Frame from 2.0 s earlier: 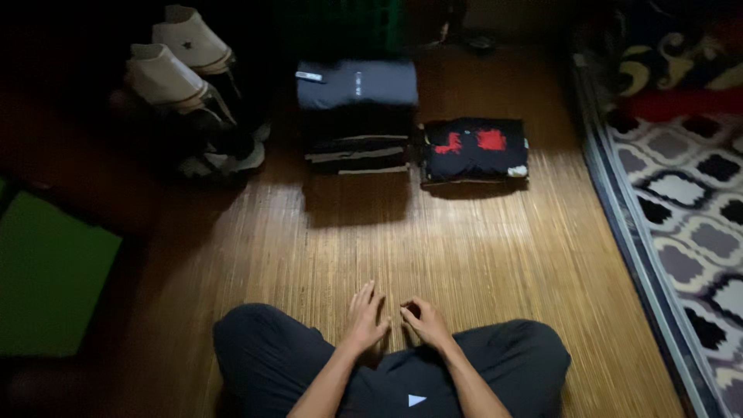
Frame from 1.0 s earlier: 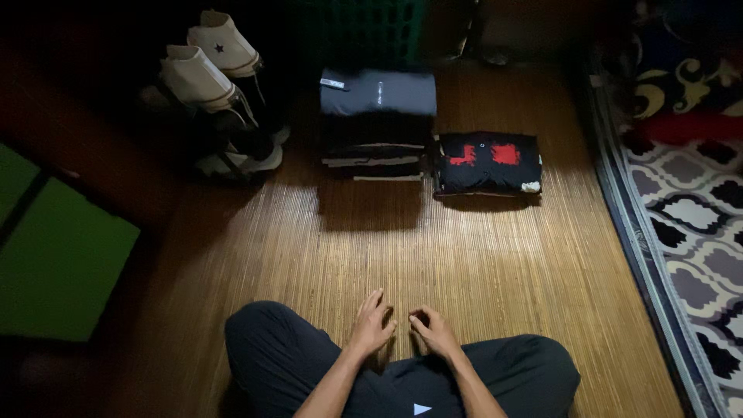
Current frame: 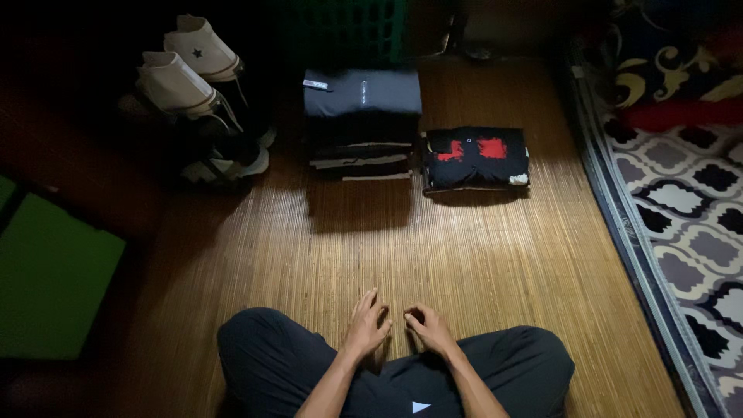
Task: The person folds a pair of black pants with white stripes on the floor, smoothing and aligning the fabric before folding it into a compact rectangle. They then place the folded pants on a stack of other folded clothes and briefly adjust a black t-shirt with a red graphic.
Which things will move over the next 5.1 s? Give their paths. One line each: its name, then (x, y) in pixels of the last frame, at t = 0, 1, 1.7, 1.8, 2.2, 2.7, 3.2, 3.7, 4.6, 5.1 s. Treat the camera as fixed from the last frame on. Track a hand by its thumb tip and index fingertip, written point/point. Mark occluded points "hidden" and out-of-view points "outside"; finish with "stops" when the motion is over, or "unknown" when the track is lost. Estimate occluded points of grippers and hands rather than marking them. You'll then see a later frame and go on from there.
left hand: (390, 321)/(385, 303) (415, 238)/(406, 229) (473, 181)/(469, 165) (469, 182)/(470, 163) (460, 175)/(468, 164) (465, 171)/(467, 165) (453, 180)/(463, 167) (471, 187)/(480, 159) (469, 165)/(477, 149) (473, 163)/(478, 148)
right hand: (407, 316)/(407, 310) (468, 240)/(469, 238) (498, 183)/(508, 186) (483, 186)/(487, 187) (472, 179)/(477, 183) (472, 182)/(480, 180) (474, 194)/(482, 188) (499, 187)/(498, 192) (502, 168)/(499, 170) (508, 153)/(481, 154)

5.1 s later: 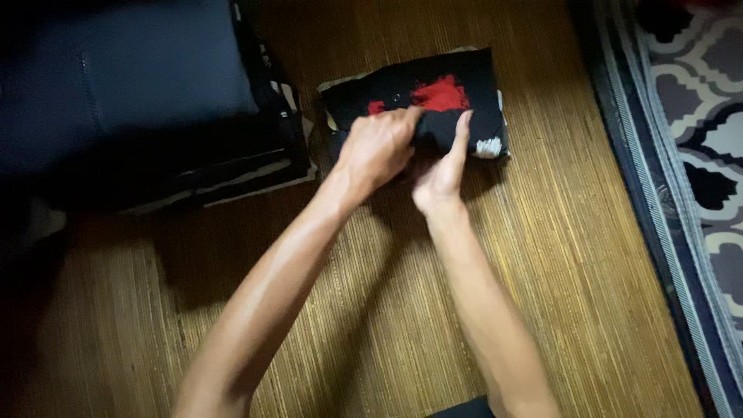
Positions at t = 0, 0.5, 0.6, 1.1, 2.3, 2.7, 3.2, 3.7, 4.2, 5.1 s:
left hand: (407, 146)/(412, 115) (411, 206)/(419, 203) (401, 197)/(408, 188) (349, 158)/(363, 142) (354, 149)/(368, 126) (317, 145)/(354, 132) (330, 129)/(368, 118) (328, 138)/(366, 117) (357, 120)/(386, 112) (341, 153)/(371, 137)
right hand: (470, 120)/(423, 113) (436, 124)/(412, 118) (437, 123)/(412, 115) (442, 125)/(422, 113) (434, 123)/(419, 117) (500, 144)/(492, 145) (493, 117)/(490, 110) (493, 128)/(519, 126) (415, 153)/(427, 157) (467, 156)/(494, 149)

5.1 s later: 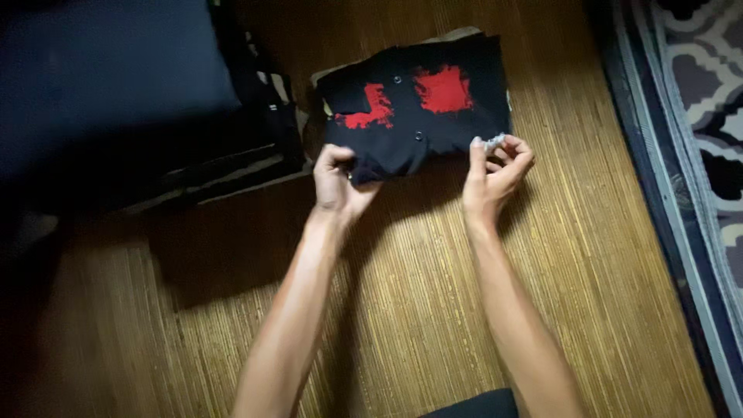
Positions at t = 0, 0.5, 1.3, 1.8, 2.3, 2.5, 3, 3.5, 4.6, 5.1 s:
folded black shirt bundle with red graphic: (414, 106) (413, 105) (415, 104) (419, 101) (427, 77) (427, 82) (425, 80) (444, 63) (451, 138) (431, 248)
left hand: (336, 144)/(368, 125) (318, 142)/(365, 113) (376, 134)/(386, 120) (381, 126)/(371, 112) (400, 78)/(381, 89) (401, 76)/(404, 85) (390, 73)/(410, 107) (433, 56)/(415, 57) (376, 193)/(413, 170) (313, 275)/(360, 246)
right hand: (472, 146)/(501, 139) (409, 164)/(386, 105) (436, 135)/(402, 91) (443, 130)/(413, 86) (434, 124)/(442, 88) (432, 122)/(440, 88) (429, 115)/(433, 85) (438, 121)/(446, 102) (441, 210)/(433, 201) (520, 254)/(498, 237)

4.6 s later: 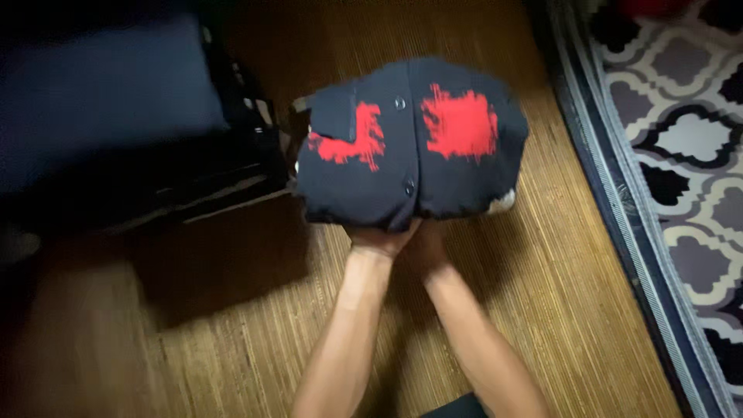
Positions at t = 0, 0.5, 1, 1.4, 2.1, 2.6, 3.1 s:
folded black shirt bundle with red graphic: (411, 142) (396, 242) (365, 382) outside (280, 210) outside hidden
left hand: (345, 196)/(379, 173) (285, 274)/(329, 244) (206, 417)/(277, 368) outside (72, 190)/(221, 65) unknown
right hand: (407, 209)/(400, 202) (477, 243)/(458, 230) (517, 377)/(477, 329) outside unknown

